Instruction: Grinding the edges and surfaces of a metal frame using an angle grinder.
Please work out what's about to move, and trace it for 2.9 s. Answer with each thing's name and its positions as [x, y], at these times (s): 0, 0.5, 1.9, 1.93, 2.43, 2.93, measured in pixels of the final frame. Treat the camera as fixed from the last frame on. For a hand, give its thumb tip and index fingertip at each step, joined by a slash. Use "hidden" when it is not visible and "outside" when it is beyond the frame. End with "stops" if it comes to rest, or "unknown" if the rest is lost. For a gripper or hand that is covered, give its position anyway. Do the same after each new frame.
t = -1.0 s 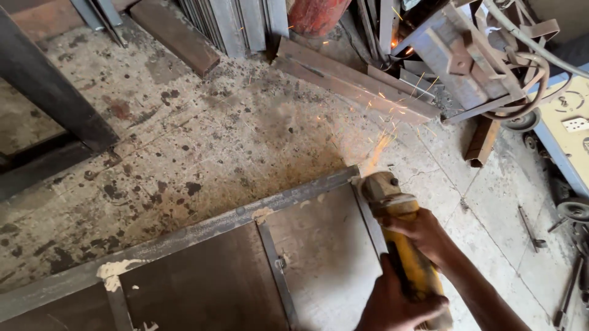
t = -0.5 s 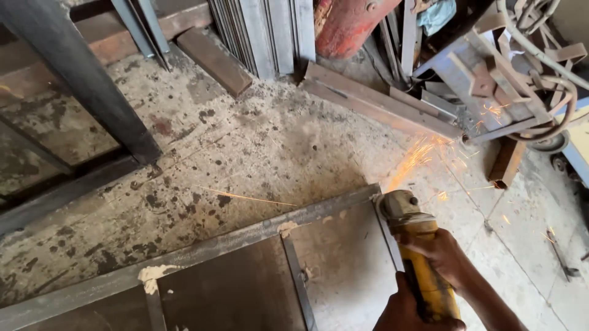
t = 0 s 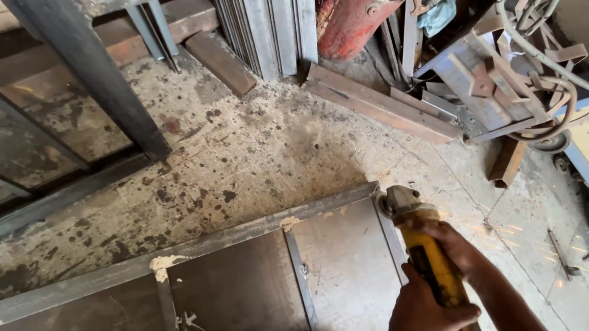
yellow angle grinder: [427, 250] [434, 248] [450, 233] [452, 235] [447, 236] [369, 246]
left hand: [477, 310]/[409, 266] [481, 291]/[405, 255] [512, 278]/[451, 241] [509, 278]/[451, 240] [491, 292]/[444, 248] unknown
right hand: [415, 225]/[399, 223] [422, 209]/[408, 223] [437, 192]/[415, 222] [437, 192]/[415, 222] [431, 193]/[413, 219] [353, 243]/[357, 230]

